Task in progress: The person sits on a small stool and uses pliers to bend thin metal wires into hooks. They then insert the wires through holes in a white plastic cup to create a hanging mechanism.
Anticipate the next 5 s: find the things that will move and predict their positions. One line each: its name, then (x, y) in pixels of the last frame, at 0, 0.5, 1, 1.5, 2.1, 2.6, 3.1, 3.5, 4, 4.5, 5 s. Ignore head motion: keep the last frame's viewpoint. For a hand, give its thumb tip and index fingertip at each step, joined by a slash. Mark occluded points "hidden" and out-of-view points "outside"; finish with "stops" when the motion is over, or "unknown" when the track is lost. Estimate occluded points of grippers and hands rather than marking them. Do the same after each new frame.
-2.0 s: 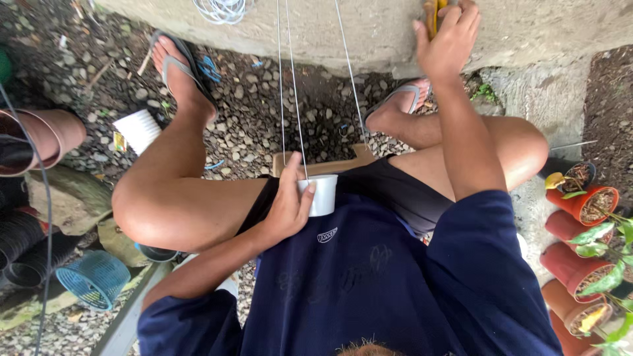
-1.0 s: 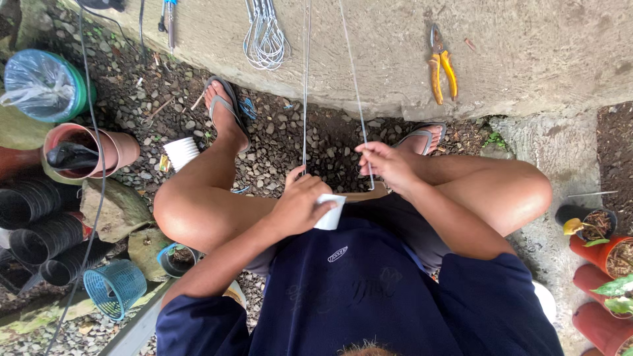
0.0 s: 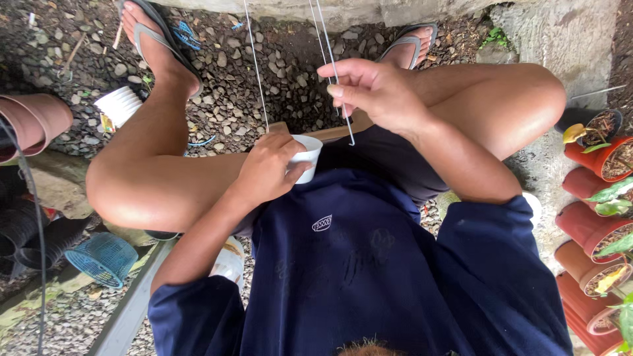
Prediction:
white plastic cup: (305, 158) (313, 163) (314, 162) (316, 163) (314, 164) (313, 165) (308, 164) (309, 164) (308, 166) (312, 167) (312, 170)
three-strand wire hanger: (332, 61) (303, 85) (297, 87) (296, 86) (296, 88) (300, 88) (308, 87) (304, 88) (301, 88) (303, 88) (298, 81)
left hand: (308, 165)/(302, 152) (303, 159)/(309, 149) (304, 160)/(307, 151) (305, 161)/(309, 152) (304, 162)/(307, 154) (304, 162)/(309, 152) (305, 163)/(310, 152) (307, 163)/(312, 153) (315, 166)/(315, 149) (318, 168)/(316, 156) (317, 164)/(313, 160)
right hand: (332, 91)/(321, 72) (306, 125)/(292, 90) (300, 129)/(286, 96) (300, 130)/(286, 99) (300, 130)/(287, 104) (304, 131)/(291, 107) (314, 137)/(305, 112) (310, 138)/(300, 115) (306, 142)/(300, 121) (310, 146)/(303, 127) (325, 155)/(322, 146)

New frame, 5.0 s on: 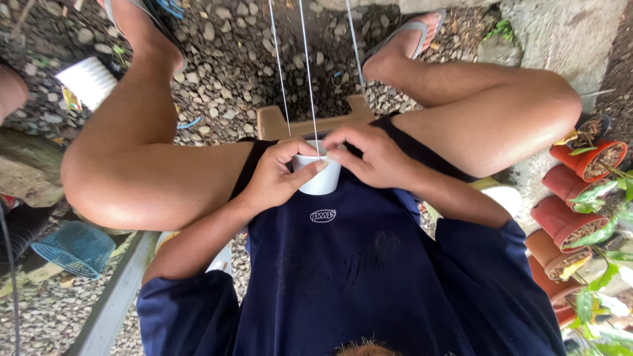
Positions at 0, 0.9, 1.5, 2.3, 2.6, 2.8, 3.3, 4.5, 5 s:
three-strand wire hanger: (309, 74) (300, 0) outside (305, 14) (309, 76) (309, 84) (314, 84) (310, 61) (306, 71)
yellow-handled pliers: hidden outside outside outside (416, 22) (372, 99) (354, 129) (358, 130) (356, 117)
left hand: (323, 164)/(320, 160) (320, 154)/(317, 148) (320, 155)/(320, 150) (321, 160)/(322, 144) (319, 163)/(316, 148) (320, 166)/(318, 149) (319, 168)/(322, 147) (320, 160)/(322, 154) (319, 165)/(321, 149)
right hand: (332, 156)/(330, 145) (330, 151)/(326, 152) (329, 150)/(326, 150) outside unknown

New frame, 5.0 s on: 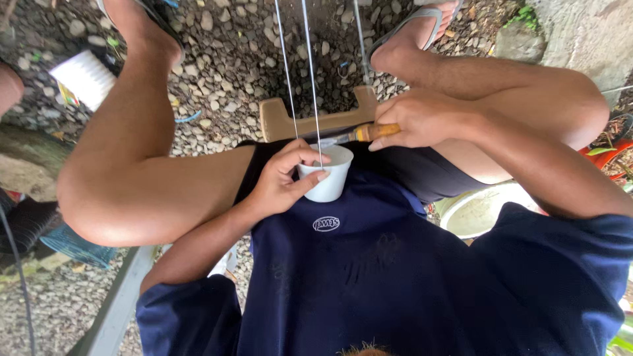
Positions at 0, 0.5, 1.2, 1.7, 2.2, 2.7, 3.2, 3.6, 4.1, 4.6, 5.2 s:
three-strand wire hanger: (313, 81) (316, 98) (320, 97) stops
yellow-handled pliers: (364, 133) (362, 145) (365, 142) (365, 149) (363, 150) (364, 155) (366, 147) (376, 148) (377, 149) (366, 156) (366, 159)
right hand: (377, 151)/(385, 137) (374, 167)/(372, 151) (376, 163)/(369, 150) (380, 170)/(388, 155) (375, 168)/(388, 157) (377, 165)/(378, 161) (381, 166)/(380, 152) (397, 160)/(387, 153) (403, 162)/(387, 155) (398, 168)/(379, 160) (389, 178)/(376, 165)

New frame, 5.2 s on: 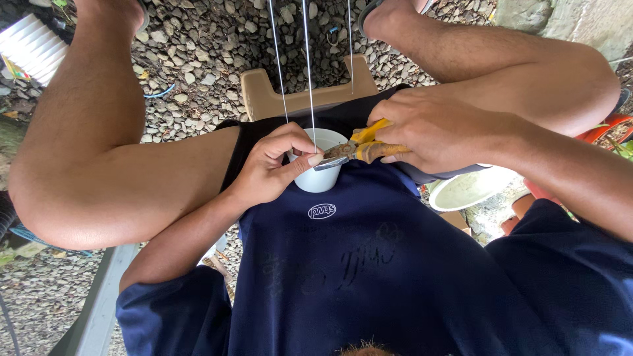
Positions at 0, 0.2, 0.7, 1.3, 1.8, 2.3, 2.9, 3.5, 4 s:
right hand: (385, 164)/(371, 150) (385, 161)/(380, 148) (386, 165)/(380, 150) (389, 161)/(382, 149) (387, 158)/(381, 148) (391, 150)/(386, 145) (384, 168)/(381, 150) (389, 156)/(387, 144) (384, 167)/(386, 148)

